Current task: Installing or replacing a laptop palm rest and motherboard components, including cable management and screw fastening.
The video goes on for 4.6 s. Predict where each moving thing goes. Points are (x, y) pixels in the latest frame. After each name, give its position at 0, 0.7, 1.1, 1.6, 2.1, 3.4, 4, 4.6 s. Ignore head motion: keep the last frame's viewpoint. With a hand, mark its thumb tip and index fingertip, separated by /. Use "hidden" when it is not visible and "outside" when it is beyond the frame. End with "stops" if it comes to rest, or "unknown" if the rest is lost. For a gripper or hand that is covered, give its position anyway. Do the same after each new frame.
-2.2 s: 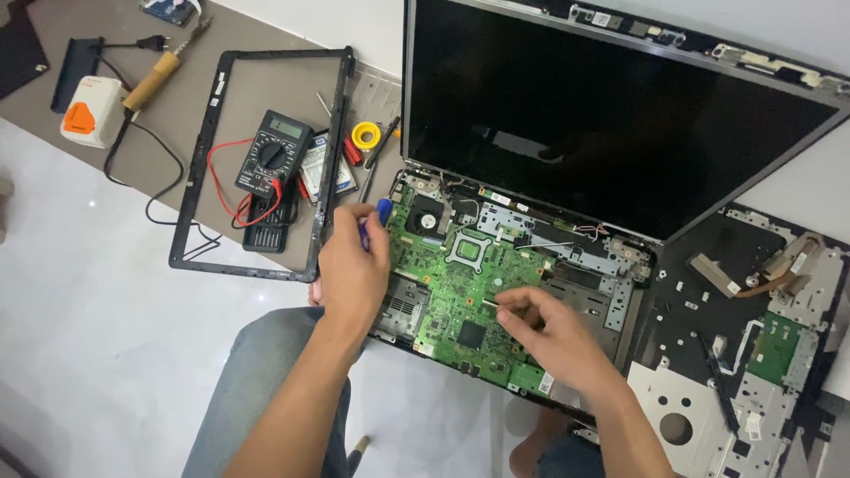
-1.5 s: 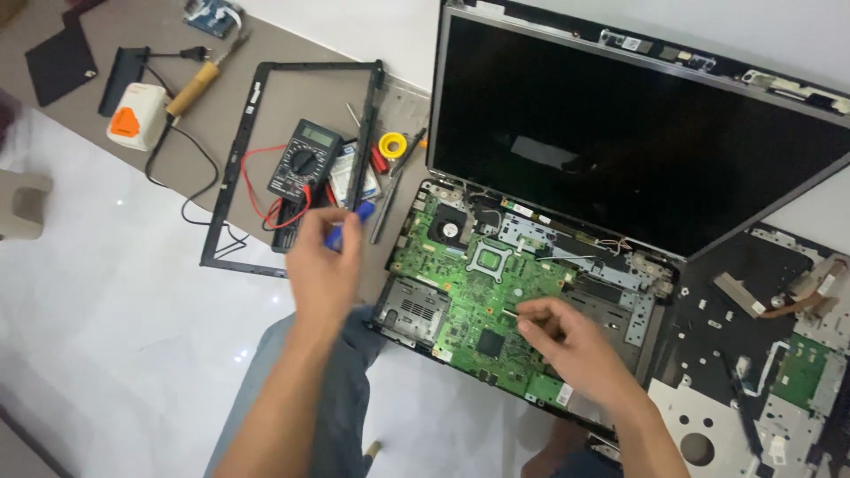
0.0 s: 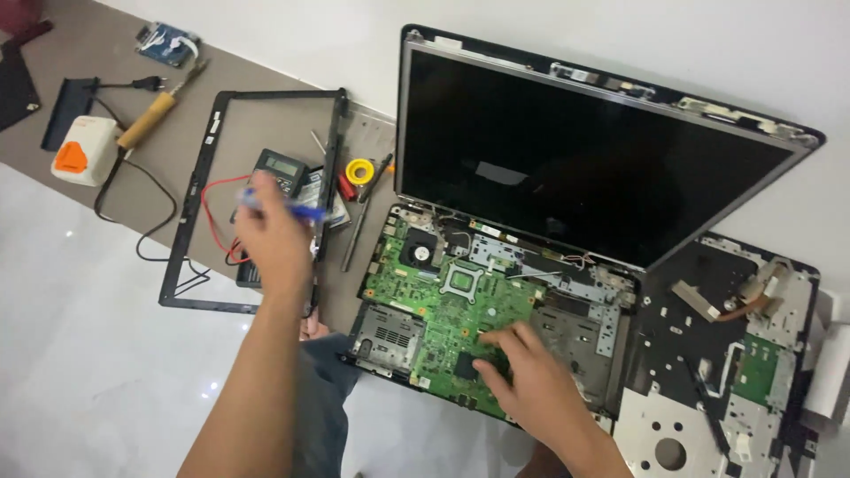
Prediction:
blue-handled screwdriver: (282, 207) (409, 258) (402, 256) (406, 257) (411, 264) stops
grey display cable with blue pull tab: (441, 248) (441, 248) (435, 259) (435, 260) (435, 260) (433, 260) (434, 259) (428, 262)
left hand: (260, 179)/(279, 196) (426, 286)/(419, 284) (414, 275)/(410, 272) (416, 268)/(407, 276) (417, 272)/(408, 264) (414, 274)/(413, 279) (417, 275)/(413, 275) (420, 278)/(409, 284)
right hand: (481, 368)/(484, 344) (490, 358)/(491, 331) (491, 360)/(491, 331) (491, 359)/(492, 332) (489, 360)/(492, 332) (489, 358)/(490, 328) (490, 354)/(491, 330) (429, 296)/(431, 289)

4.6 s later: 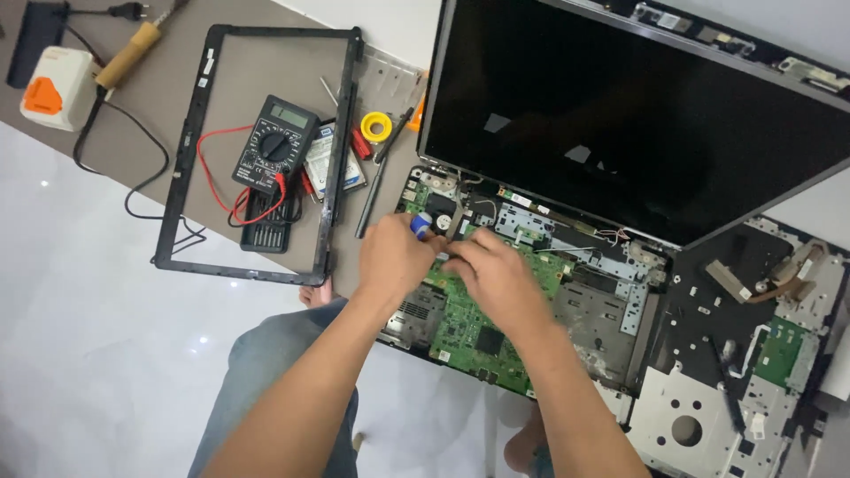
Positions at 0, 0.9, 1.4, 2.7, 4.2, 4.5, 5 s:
blue-handled screwdriver: (420, 226) (384, 207) (388, 208) stops
left hand: (437, 242)/(424, 247) (400, 214)/(383, 214) (399, 223)/(378, 210) stops
right hand: (449, 263)/(450, 254) (444, 247)/(447, 250) (447, 246)/(451, 254) (439, 260)/(447, 257) (436, 249)/(439, 253) (435, 253)/(439, 255) (431, 254)/(437, 256)

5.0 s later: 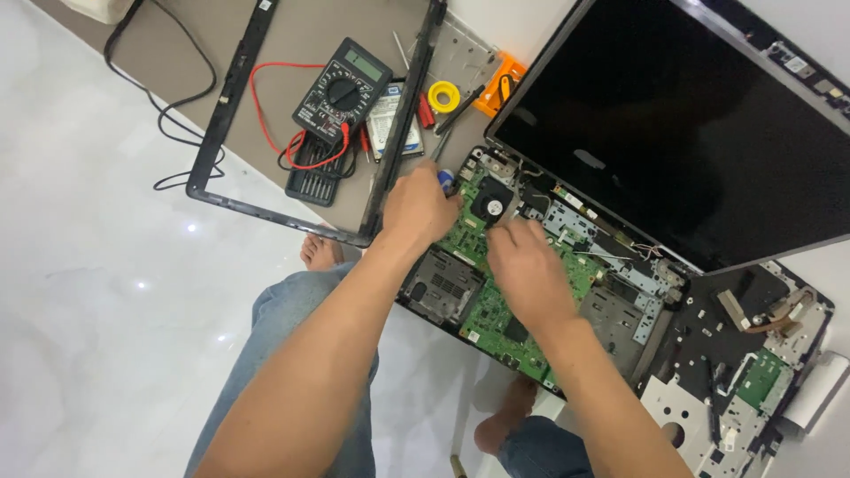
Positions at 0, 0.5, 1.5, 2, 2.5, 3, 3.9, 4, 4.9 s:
grey display cable with blue pull tab: (511, 210) (510, 208) (508, 207) (508, 204) (510, 202) (512, 188) (513, 181) stops
right hand: (490, 237)/(496, 241) (487, 238)/(487, 235) (495, 239)/(488, 230) (504, 228)/(498, 221) (498, 227)/(494, 221) (500, 231)/(495, 221) (497, 221)/(498, 222) stops

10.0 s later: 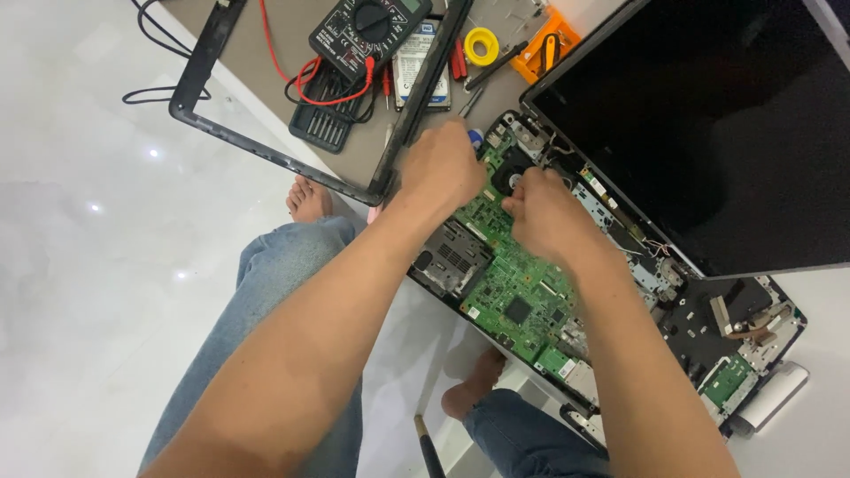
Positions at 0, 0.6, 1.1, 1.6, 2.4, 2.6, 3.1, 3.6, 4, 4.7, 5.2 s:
grey display cable with blue pull tab: (542, 162) (539, 159) (537, 180) (539, 171) (545, 174) (533, 180) (533, 176) (533, 174) (533, 170) (532, 165) (535, 159)
right hand: (519, 206)/(519, 203) (514, 215)/(523, 195) (519, 206)/(522, 204) (549, 195)/(533, 197) (567, 191)/(551, 204) (524, 199)/(521, 206) (513, 204)/(517, 210) (507, 208)/(516, 207) (509, 214)/(515, 210) (504, 210)/(505, 210) (501, 204)/(505, 212)

